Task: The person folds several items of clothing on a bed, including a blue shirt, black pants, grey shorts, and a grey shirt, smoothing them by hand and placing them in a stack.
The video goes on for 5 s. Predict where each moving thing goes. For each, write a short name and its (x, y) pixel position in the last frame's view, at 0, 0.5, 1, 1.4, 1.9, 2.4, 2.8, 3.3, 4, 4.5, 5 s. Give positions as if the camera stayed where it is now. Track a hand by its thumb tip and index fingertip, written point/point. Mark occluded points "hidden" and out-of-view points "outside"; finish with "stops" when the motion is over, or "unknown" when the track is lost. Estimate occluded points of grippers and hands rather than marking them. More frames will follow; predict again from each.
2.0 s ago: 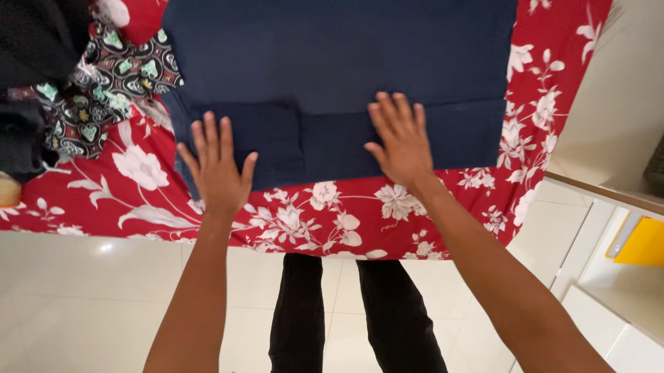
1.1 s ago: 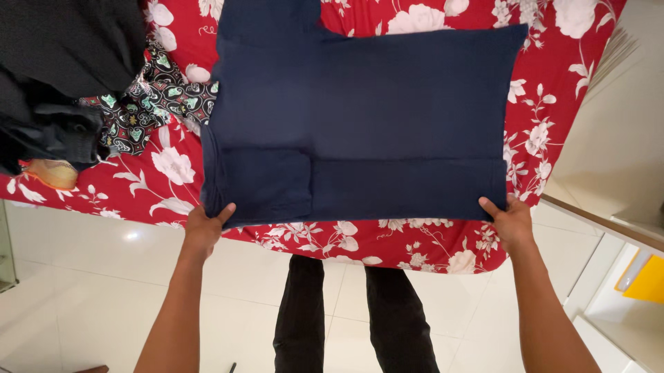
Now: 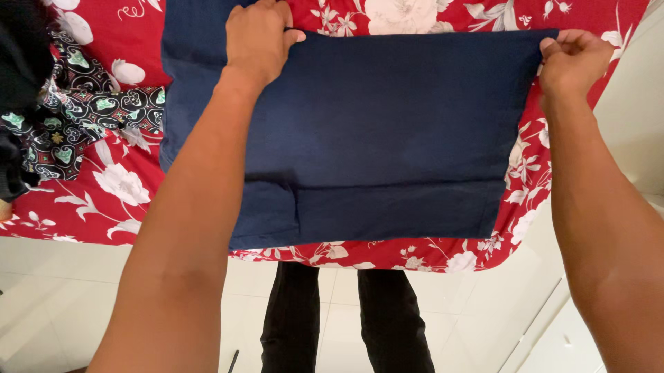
navy blue T-shirt: (348, 130) (342, 137) (343, 142) (345, 184) (344, 197) (354, 197) (345, 191) (348, 196) (350, 191) (349, 193) (341, 206)
right hand: (545, 43)/(556, 37) (445, 101)/(460, 60) (522, 99)/(523, 95) (483, 182)/(478, 173) (496, 209)/(493, 196) (486, 216)/(481, 199) (500, 150)/(518, 141) (510, 163)/(523, 156) (438, 219)/(423, 205) (415, 174)/(434, 137) (321, 245)/(316, 232)

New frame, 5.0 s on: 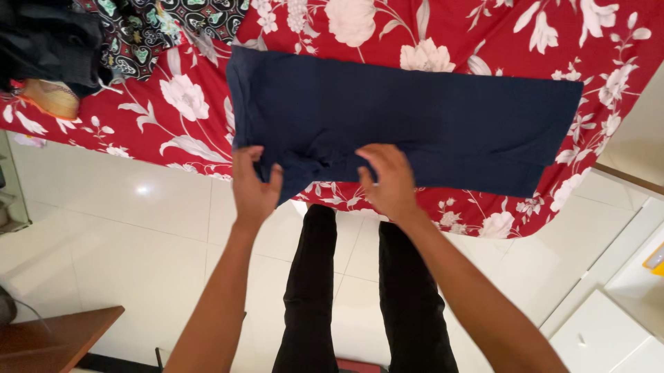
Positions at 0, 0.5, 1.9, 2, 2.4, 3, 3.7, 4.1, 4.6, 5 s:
navy blue T-shirt: (394, 126) (381, 130) (392, 131) (387, 125) (396, 124) (404, 135) (408, 112) (405, 132) (400, 126) (405, 128)
left hand: (276, 166)/(262, 149) (308, 238)/(311, 198) (267, 149)/(256, 137) (264, 150)/(253, 137) (287, 130)/(265, 117) (309, 150)/(302, 112) (543, 139)/(544, 132) (494, 120)/(498, 125) (516, 124)/(514, 128) (507, 125)/(500, 128)
right hand: (368, 168)/(366, 150) (332, 204)/(324, 198) (345, 148)/(352, 146) (346, 152)/(353, 149) (339, 124)/(354, 112) (314, 151)/(326, 111) (594, 137)/(597, 137) (514, 177)/(542, 136) (548, 89)/(557, 74) (542, 87)/(552, 78)

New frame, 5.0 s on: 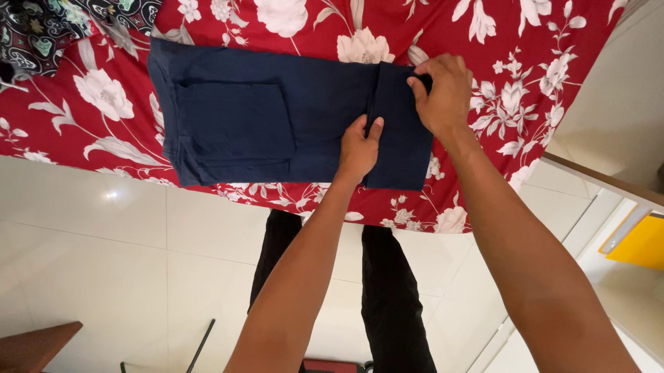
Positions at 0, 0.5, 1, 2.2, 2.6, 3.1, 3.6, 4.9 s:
navy blue T-shirt: (296, 119) (290, 121) (280, 119) (236, 107) (219, 90) (225, 97) (179, 102) (182, 92)
left hand: (381, 117)/(381, 120) (397, 137)/(394, 91) (332, 119)/(341, 108) (266, 144)/(247, 103) (275, 160)/(237, 105) (282, 158)/(243, 107) (157, 143)/(169, 126) (168, 107)/(119, 84)
right hand: (412, 79)/(419, 70) (396, 133)/(420, 101) (356, 161)/(382, 120) (256, 103)/(244, 64) (285, 122)/(295, 83) (295, 129)/(306, 107) (165, 79)/(158, 51) (208, 96)/(209, 55)

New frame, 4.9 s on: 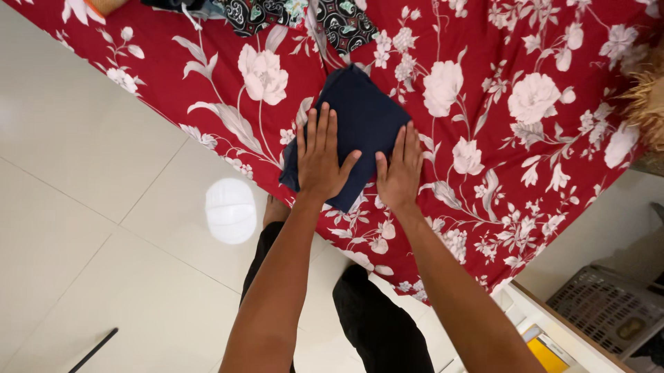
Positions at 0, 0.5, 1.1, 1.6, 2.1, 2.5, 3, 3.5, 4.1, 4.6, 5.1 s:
navy blue T-shirt: (351, 135) (393, 136) (409, 157) (460, 138) outside outside stops
left hand: (361, 153)/(330, 113) (359, 151)/(374, 136) (380, 143)/(363, 133) (437, 124)/(425, 103) outside (408, 56)/(405, 35) outside outside unknown
right hand: (377, 154)/(401, 130) (398, 178)/(419, 136) (442, 182)/(458, 185) (500, 167)/(501, 154) outside (473, 112)/(469, 100) outside outside outside unknown

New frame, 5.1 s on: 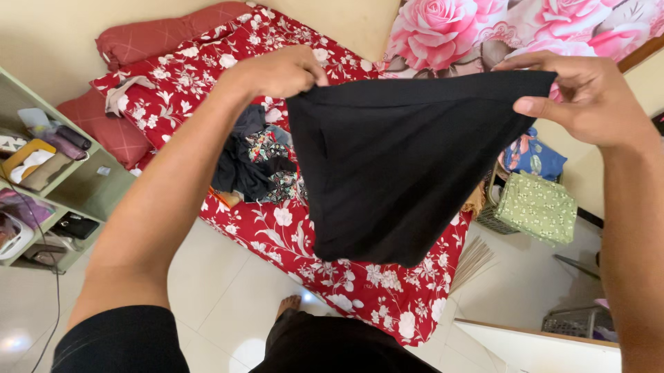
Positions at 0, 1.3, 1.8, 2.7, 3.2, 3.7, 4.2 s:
long black garment: (389, 161) (435, 145) (411, 180) (379, 227) (371, 248) (380, 241) (381, 231)
right hand: (521, 112)/(513, 81) (564, 167)/(589, 176) unknown

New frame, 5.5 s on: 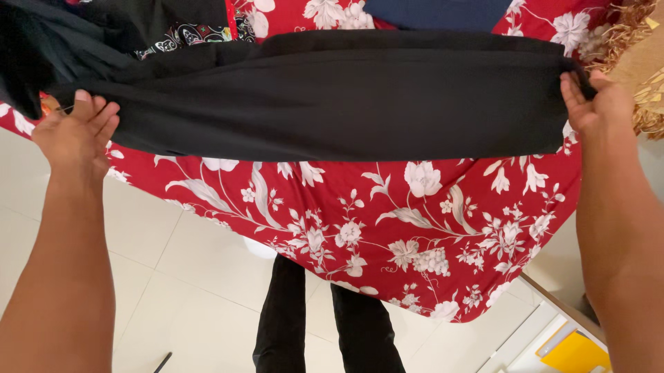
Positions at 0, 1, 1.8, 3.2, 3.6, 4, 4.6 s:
long black garment: (332, 102) (349, 81) (419, 177) (409, 176) (423, 184) (419, 180) (338, 175)
left hand: (87, 96)/(88, 103) (150, 120)/(161, 118) (211, 183)/(197, 195) (251, 144)/(240, 130) (338, 185)/(341, 161) (380, 205)/(382, 171) (247, 155)/(280, 163)
right hand: (597, 77)/(591, 69) (555, 99)/(552, 90) (573, 216)/(562, 204) (554, 159)/(562, 154) (577, 201)/(613, 208) (580, 228)/(572, 219) (279, 230)/(271, 191)

